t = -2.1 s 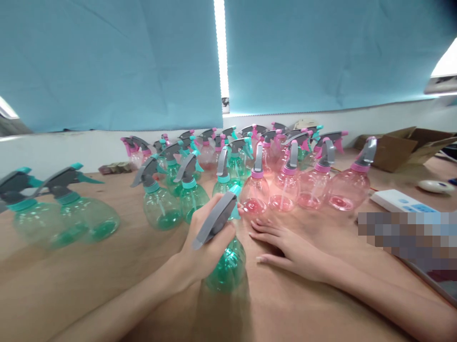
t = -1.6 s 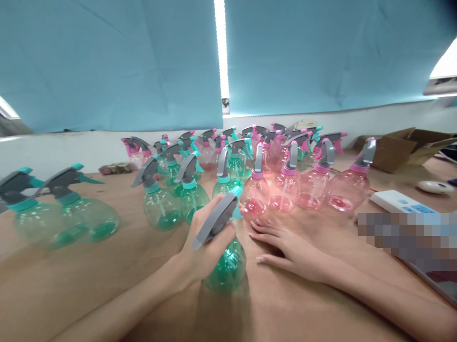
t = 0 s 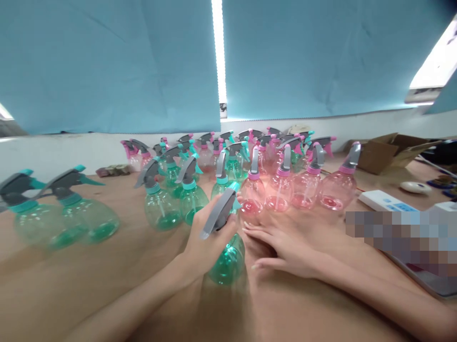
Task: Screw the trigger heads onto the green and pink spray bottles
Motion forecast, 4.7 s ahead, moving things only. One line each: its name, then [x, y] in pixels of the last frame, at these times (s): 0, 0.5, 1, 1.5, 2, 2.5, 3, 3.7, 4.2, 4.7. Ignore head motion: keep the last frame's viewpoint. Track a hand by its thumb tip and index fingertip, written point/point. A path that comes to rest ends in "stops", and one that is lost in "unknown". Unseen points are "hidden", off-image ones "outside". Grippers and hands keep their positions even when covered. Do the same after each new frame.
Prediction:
green spray bottle with grey trigger: [225, 249] [199, 255] [113, 274] [123, 231] [131, 221] [125, 220] [124, 211] stops
green spray bottle with grey trigger: [161, 201] [161, 201] [161, 201] [161, 201] [161, 201] [161, 201] [161, 201] [157, 221] [188, 268] [227, 261]
left hand: [236, 215]/[236, 215] [201, 227]/[206, 212] [95, 248]/[96, 226] [61, 282]/[66, 263] [83, 271]/[89, 254] [96, 268]/[100, 252] [151, 221]/[144, 207] [167, 218]/[146, 215] [202, 262]/[175, 252] [237, 222]/[235, 205]
right hand: [254, 271]/[242, 234] [179, 307]/[189, 240] [77, 312]/[81, 271] [96, 246]/[109, 208] [111, 230]/[126, 196] [107, 237]/[116, 199] [142, 251]/[146, 224] [172, 246]/[175, 226] [181, 316]/[181, 246] [222, 308]/[212, 236]

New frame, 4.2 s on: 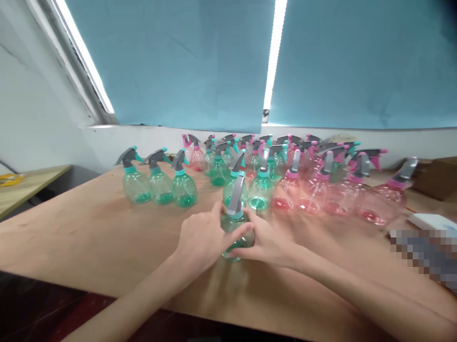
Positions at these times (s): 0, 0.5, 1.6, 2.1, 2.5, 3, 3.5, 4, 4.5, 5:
green spray bottle with grey trigger: [235, 228] [269, 227] [269, 214] stops
left hand: [249, 223]/[225, 215] [281, 199]/[279, 188] [274, 197]/[278, 197] [277, 196]/[285, 184] stops
right hand: [230, 256]/[229, 212] [263, 257]/[255, 209] [285, 263]/[272, 222] [284, 257]/[272, 220] [283, 252]/[271, 221] stops

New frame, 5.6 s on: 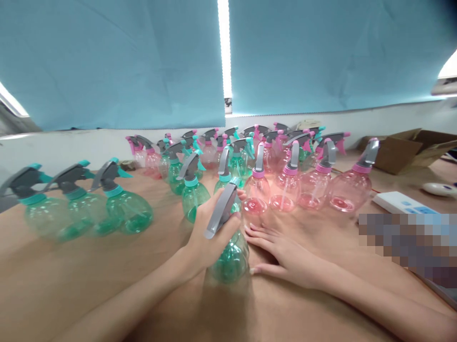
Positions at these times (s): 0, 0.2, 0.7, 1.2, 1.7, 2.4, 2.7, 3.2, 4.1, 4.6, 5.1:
left hand: [237, 213]/[245, 199] [236, 214]/[245, 199] [235, 221]/[240, 214] [236, 219]/[244, 205] [237, 219]/[243, 197] [238, 218]/[245, 199] [238, 218]/[245, 198] [238, 218]/[245, 198] [237, 218]/[243, 202] [235, 220]/[240, 210] [237, 217]/[245, 197]

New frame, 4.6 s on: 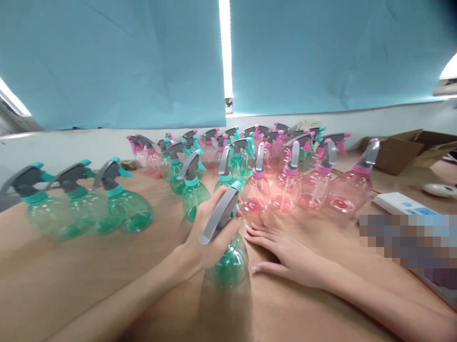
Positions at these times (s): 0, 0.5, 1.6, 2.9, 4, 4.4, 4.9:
left hand: [235, 219]/[240, 210] [237, 217]/[245, 197] [241, 218]/[247, 201] [237, 216]/[241, 215] [239, 214]/[246, 200] stops

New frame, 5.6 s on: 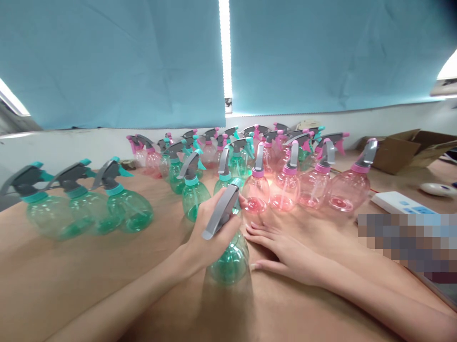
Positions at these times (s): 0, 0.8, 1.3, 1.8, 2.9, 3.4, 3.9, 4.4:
green spray bottle with grey trigger: [226, 247] [228, 245] [220, 248] [162, 254] [167, 206] [164, 207] [162, 202] [162, 202]
green spray bottle with grey trigger: [195, 193] [195, 193] [195, 193] [195, 193] [195, 193] [195, 193] [195, 193] [193, 202]
left hand: [236, 217]/[244, 211] [238, 213]/[247, 195] [229, 217]/[235, 197] [168, 218]/[167, 201] [137, 257]/[141, 247] stops
right hand: [254, 270]/[243, 235] [253, 271]/[243, 236] [244, 277]/[233, 227] [151, 278]/[161, 246] [156, 215]/[170, 196] [153, 218]/[168, 190] [193, 207]/[204, 190] [181, 206]/[198, 184]

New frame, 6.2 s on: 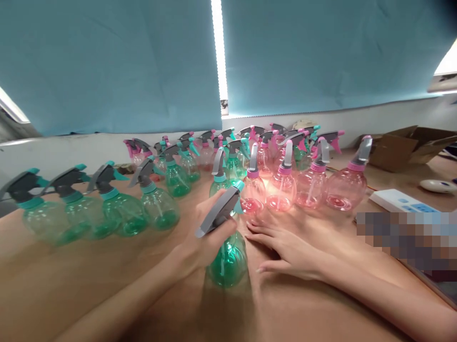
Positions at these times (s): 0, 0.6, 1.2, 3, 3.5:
green spray bottle with grey trigger: [226, 251] [221, 240] stops
left hand: [231, 220]/[230, 221] [235, 219]/[232, 215] [235, 220]/[237, 215] [234, 221]/[238, 220] [232, 217]/[236, 212]

